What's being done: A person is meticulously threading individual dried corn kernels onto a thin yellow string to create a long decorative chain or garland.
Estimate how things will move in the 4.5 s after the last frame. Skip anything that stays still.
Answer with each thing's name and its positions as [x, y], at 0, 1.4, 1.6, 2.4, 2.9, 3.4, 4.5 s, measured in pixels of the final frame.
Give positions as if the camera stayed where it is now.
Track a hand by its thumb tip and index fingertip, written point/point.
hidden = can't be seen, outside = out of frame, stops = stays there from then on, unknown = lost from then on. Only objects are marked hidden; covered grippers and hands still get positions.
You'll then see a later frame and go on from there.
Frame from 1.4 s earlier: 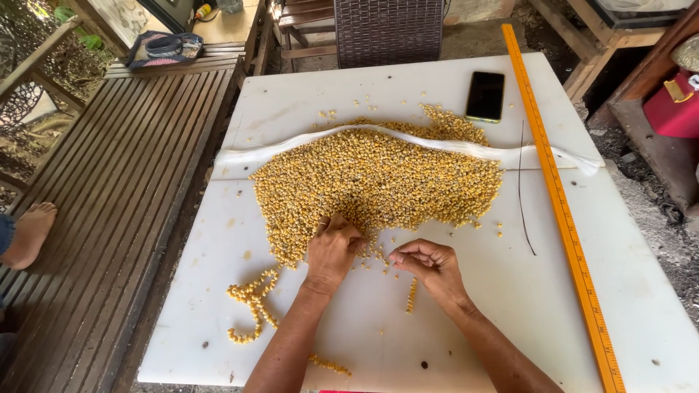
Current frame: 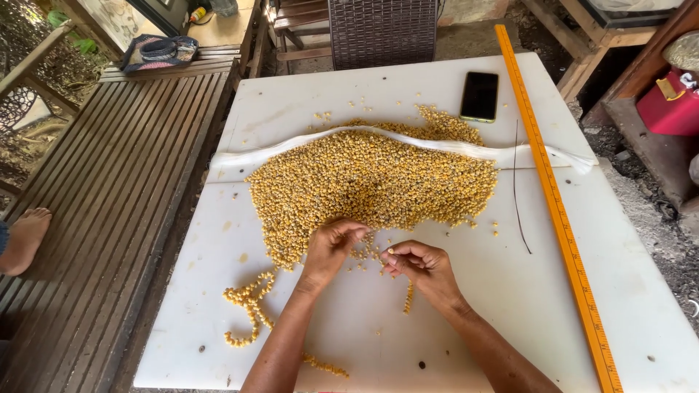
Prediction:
left hand: [366, 230]/[370, 225] [385, 259]/[384, 237] [397, 256]/[385, 214] [298, 179]/[292, 188] [349, 193]/[336, 188] [362, 235]/[360, 245] [373, 268]/[373, 266]
right hand: [390, 260]/[387, 258] [387, 263]/[386, 262] [408, 245]/[406, 242] [412, 243]/[413, 241] [409, 245]/[410, 244] [410, 245]/[409, 243] [399, 259]/[400, 257]

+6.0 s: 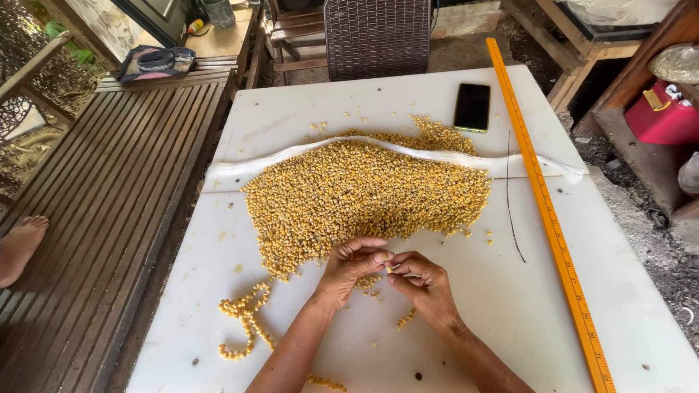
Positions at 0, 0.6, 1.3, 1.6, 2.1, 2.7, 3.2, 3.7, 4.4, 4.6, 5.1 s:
left hand: [383, 258]/[385, 242] [387, 257]/[389, 251] [351, 272]/[349, 271] [352, 271]/[351, 269] [370, 271]/[365, 255] [360, 260]/[361, 257] [352, 262]/[355, 263] [358, 270]/[358, 269] [369, 269]/[376, 267] [370, 272]/[375, 264] [356, 265]/[352, 261]
right hand: [389, 278]/[391, 278] [382, 276]/[384, 262] [391, 269]/[390, 266] [387, 275]/[386, 274] [376, 288]/[375, 290] [382, 279]/[380, 279] [385, 275]/[384, 273] [384, 276]/[382, 274] [380, 286]/[377, 283] [381, 282]/[377, 275] [383, 276]/[382, 274]

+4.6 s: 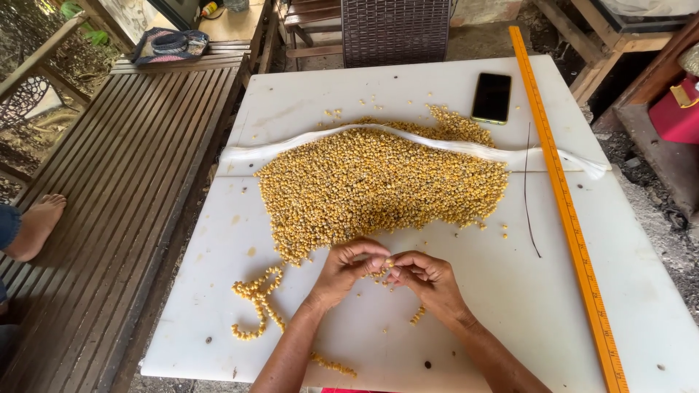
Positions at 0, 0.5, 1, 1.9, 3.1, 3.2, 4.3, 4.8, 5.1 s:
left hand: [383, 262]/[389, 253] [368, 254]/[364, 250] [366, 256]/[363, 252] [385, 257]/[385, 239] [353, 249]/[358, 247] [356, 256]/[358, 253] [384, 260]/[383, 247] [387, 260]/[387, 257] [373, 261]/[374, 255]

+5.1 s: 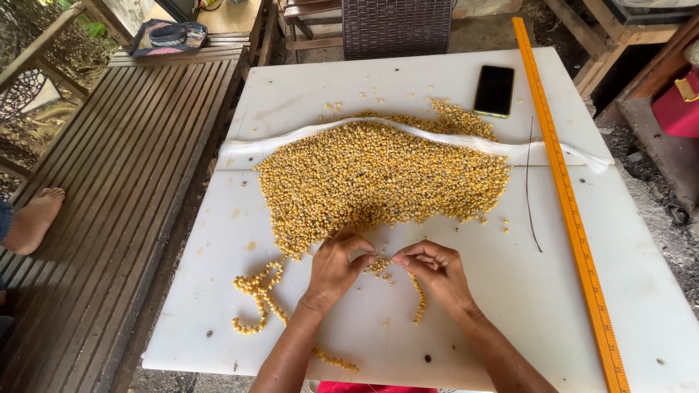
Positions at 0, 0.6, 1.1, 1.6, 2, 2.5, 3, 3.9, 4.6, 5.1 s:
string of threaded yellow kernels: [422, 299] [422, 297] [424, 302] [420, 313] [420, 313] [424, 301] [424, 300] [421, 313] [423, 302] [421, 314]
left hand: [373, 254]/[374, 249] [373, 248]/[372, 248] [371, 250]/[370, 250] [382, 251]/[381, 234] [387, 256]/[388, 240] [387, 261]/[387, 259] [369, 237]/[366, 234] [389, 250]/[390, 242] [387, 271]/[384, 270] [382, 249]/[377, 238]
right hand: [400, 259]/[397, 257] [411, 248]/[409, 249] [403, 256]/[402, 256] [390, 274]/[387, 271] [390, 268]/[389, 265] [401, 255]/[402, 252] [399, 257]/[400, 256] [392, 268]/[392, 269] [401, 254]/[401, 254] [388, 272]/[390, 271]

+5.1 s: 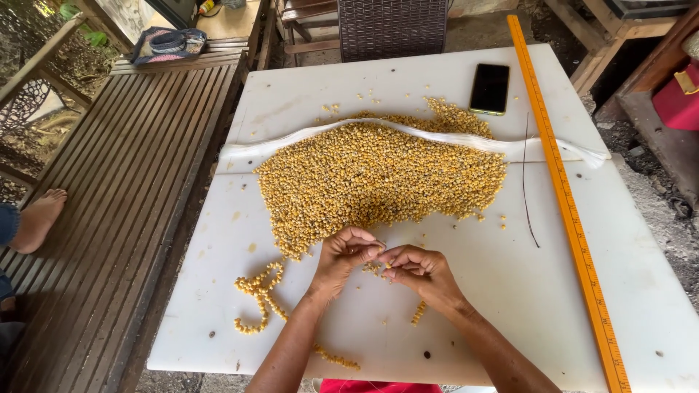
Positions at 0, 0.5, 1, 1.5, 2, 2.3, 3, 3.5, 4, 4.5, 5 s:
string of threaded yellow kernels: [419, 312] [420, 312] [421, 300] [419, 312] [420, 312] [419, 311] [422, 296] [423, 295] [425, 295] [428, 303] [422, 314]
left hand: [379, 248]/[375, 238] [387, 256]/[384, 240] [390, 281]/[383, 275] [379, 249]/[376, 233] [383, 249]/[383, 240] [385, 253]/[385, 248] [407, 278]/[396, 260] [322, 175]/[334, 172] [310, 173]/[297, 187] [364, 231]/[358, 242] [358, 231]/[359, 232]
right hand: [386, 272]/[388, 271] [389, 270]/[389, 268] [398, 256]/[398, 255] [387, 272]/[387, 271] [386, 267]/[387, 267] [385, 271]/[386, 260] [424, 237]/[421, 237] [422, 239]/[422, 237] [419, 239]/[420, 236] [405, 250]/[405, 251] [397, 257]/[394, 254]

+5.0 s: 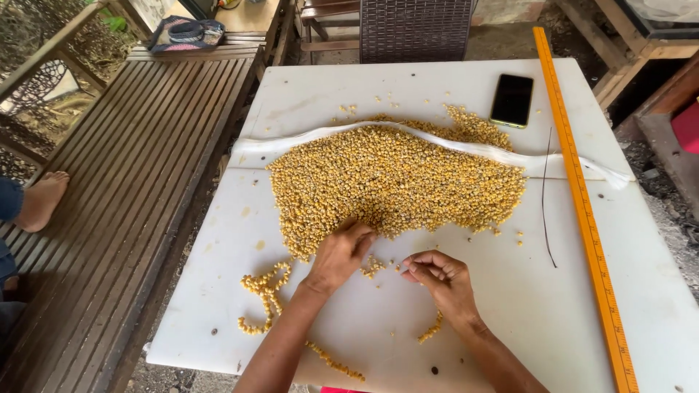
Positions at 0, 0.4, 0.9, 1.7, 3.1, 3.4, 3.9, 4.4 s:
left hand: [372, 237]/[373, 238] [376, 264]/[379, 264] [369, 257]/[372, 258] [368, 281]/[371, 275] [386, 263]/[387, 246] [389, 262]/[393, 244] [371, 244]/[373, 243] [365, 254]/[367, 256]
right hand: [411, 267]/[407, 263] [413, 264]/[411, 258] [410, 265]/[410, 264] [411, 265]/[408, 265] [398, 281]/[398, 281] [398, 282]/[397, 278] [404, 273]/[399, 264] [405, 269]/[400, 263]

